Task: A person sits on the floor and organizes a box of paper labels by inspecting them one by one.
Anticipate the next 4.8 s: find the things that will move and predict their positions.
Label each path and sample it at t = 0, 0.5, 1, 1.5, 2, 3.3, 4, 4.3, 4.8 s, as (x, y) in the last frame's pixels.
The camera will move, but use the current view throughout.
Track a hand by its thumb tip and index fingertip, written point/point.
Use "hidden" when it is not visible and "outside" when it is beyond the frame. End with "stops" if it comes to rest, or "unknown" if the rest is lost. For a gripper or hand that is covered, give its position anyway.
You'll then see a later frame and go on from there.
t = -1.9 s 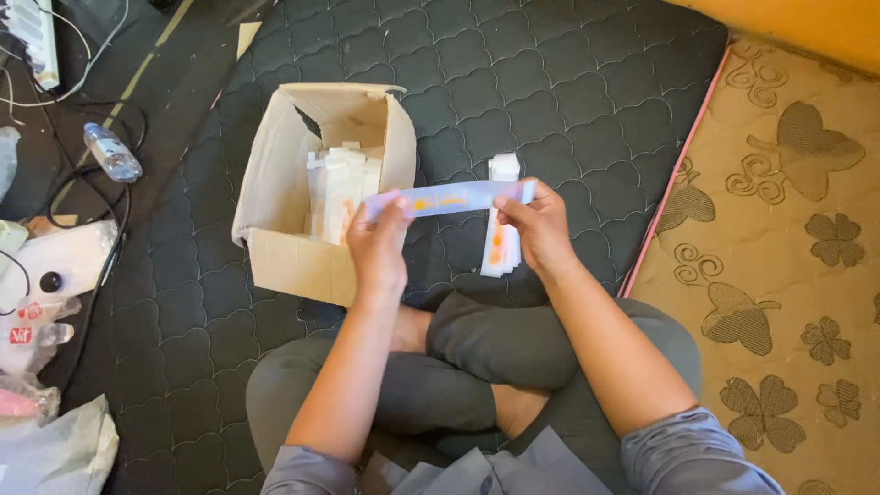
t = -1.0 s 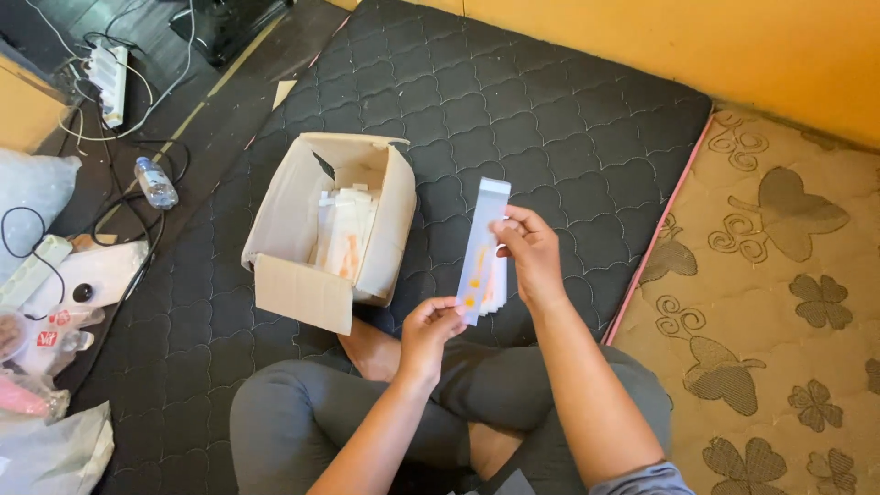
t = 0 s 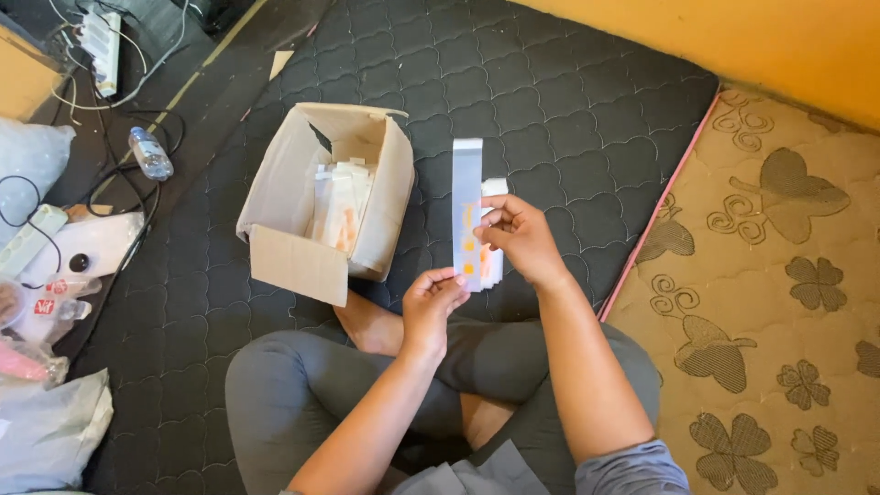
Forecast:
translucent label strip with orange print: (467, 214) (479, 226) (483, 234) (475, 236) (491, 224) (483, 235) hidden hidden hidden
left hand: (463, 277)/(455, 270) (474, 291)/(467, 283) (483, 297)/(481, 284) (469, 230)/(467, 227) (473, 283)/(471, 274) (493, 287)/(456, 253) (497, 285)/(478, 247) (497, 284)/(481, 248) (498, 285)/(484, 258)
right hand: (480, 234)/(478, 204) (490, 218)/(491, 208) (495, 207)/(496, 203) (486, 214)/(486, 210) (507, 196)/(509, 192) (489, 234)/(514, 214) (481, 233)/(508, 205) (479, 236)/(507, 201) (475, 242)/(496, 203)

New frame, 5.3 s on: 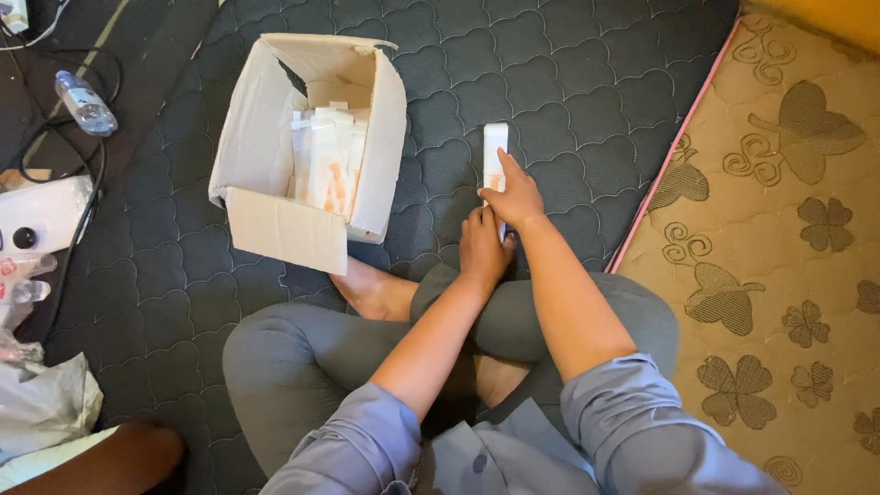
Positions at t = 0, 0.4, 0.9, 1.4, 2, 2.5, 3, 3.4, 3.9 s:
translucent label strip with orange print: hidden hidden hidden hidden hidden hidden (312, 135) (282, 87) (447, 259)
left hand: (508, 240)/(491, 210) (503, 239)/(490, 210) (469, 223)/(463, 210) (311, 154)/(303, 157) (328, 181)/(318, 175) (326, 178)/(320, 175) (313, 162)/(313, 151) (270, 108)/(285, 126) (445, 236)/(439, 222)
right hand: (480, 193)/(500, 149) (480, 191)/(501, 148) (475, 163)/(482, 128) (276, 129)/(277, 130) (336, 157)/(353, 149) (330, 153)/(352, 146) (309, 118)/(319, 129) (298, 96)/(305, 104) (460, 211)/(461, 206)

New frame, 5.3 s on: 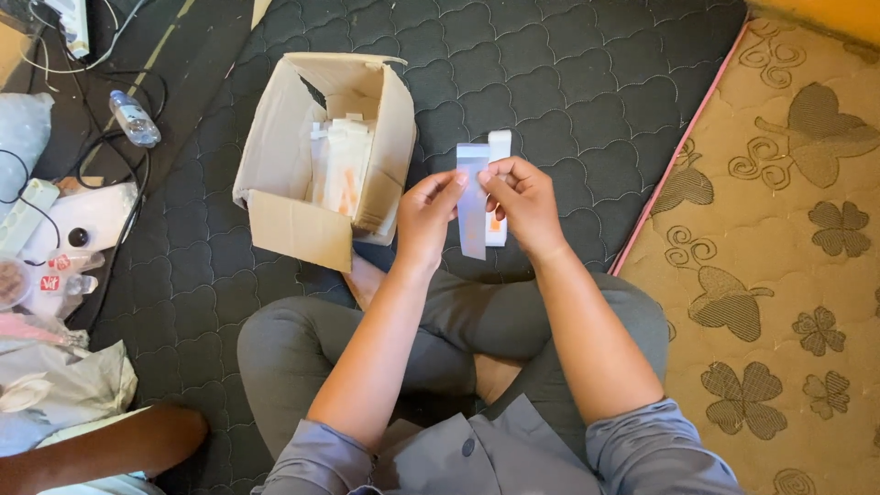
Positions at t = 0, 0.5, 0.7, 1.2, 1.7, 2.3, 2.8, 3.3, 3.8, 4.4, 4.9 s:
translucent label strip with orange print: (472, 201) (477, 209) (476, 213) (479, 199) (496, 188) (469, 125) (484, 192) (488, 205) (491, 194) (450, 159) (431, 169)
left hand: (468, 175)/(466, 173) (468, 179)/(465, 175) (476, 197)/(468, 187) (476, 208)/(469, 199) (467, 256)/(463, 247) (452, 214)/(450, 207) (460, 257)/(459, 249) (466, 269)/(464, 261) (474, 266)/(472, 262) (391, 174)/(390, 172) (466, 173)/(459, 170)
right hand: (485, 176)/(484, 176) (487, 174)/(486, 172) (485, 175)/(484, 172) (497, 164)/(497, 162) (523, 149)/(522, 149) (456, 220)/(452, 179) (488, 185)/(491, 168) (506, 164)/(510, 158) (515, 157)/(519, 155) (505, 164)/(514, 162) (489, 176)/(496, 176)

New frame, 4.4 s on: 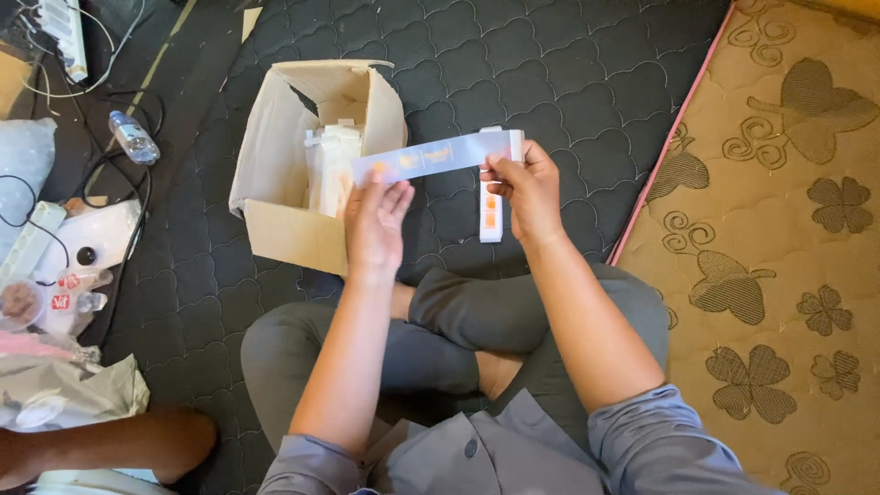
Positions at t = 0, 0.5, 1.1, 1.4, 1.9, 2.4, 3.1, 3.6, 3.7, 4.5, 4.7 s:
translucent label strip with orange print: (437, 157) (419, 168) (433, 167) (473, 186) (413, 166) (412, 168) (410, 168) (412, 168) (414, 167) (434, 166) (446, 183)
left hand: (380, 175)/(379, 174) (453, 169)/(447, 168) (368, 182)/(365, 179) (405, 196)/(402, 190) (350, 178)/(346, 173) (350, 182)/(345, 175) (336, 178)/(338, 167) (329, 177)/(339, 169) (342, 180)/(342, 168) (374, 189)/(365, 180) (401, 201)/(391, 192)
right hand: (492, 159)/(501, 157) (478, 172)/(484, 171) (477, 175)/(476, 168) (426, 207)/(434, 199) (477, 172)/(482, 170) (472, 172)/(481, 167) (474, 172)/(482, 167) (484, 166)/(487, 153) (480, 164)/(487, 149) (466, 192)/(463, 156) (440, 208)/(443, 190)

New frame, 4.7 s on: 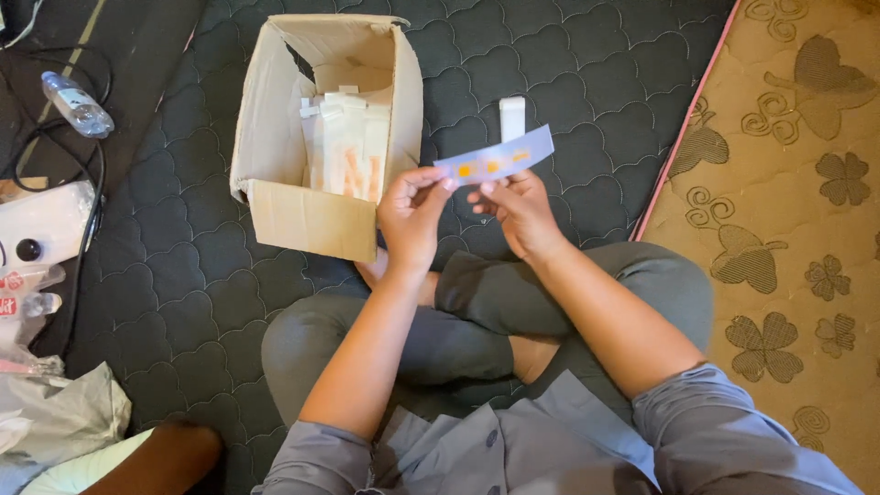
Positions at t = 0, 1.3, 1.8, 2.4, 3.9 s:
translucent label strip with orange print: (496, 159) (447, 159) (430, 182) (444, 158) (525, 103)
left hand: (450, 181)/(439, 171) (410, 167)/(381, 144) (471, 188)/(457, 172) (409, 163)/(392, 154) (461, 189)/(451, 181)
right hand: (484, 187)/(484, 167) (510, 160)/(516, 157) (479, 186)/(486, 180) (506, 163)/(515, 157) (565, 55)/(591, 22)

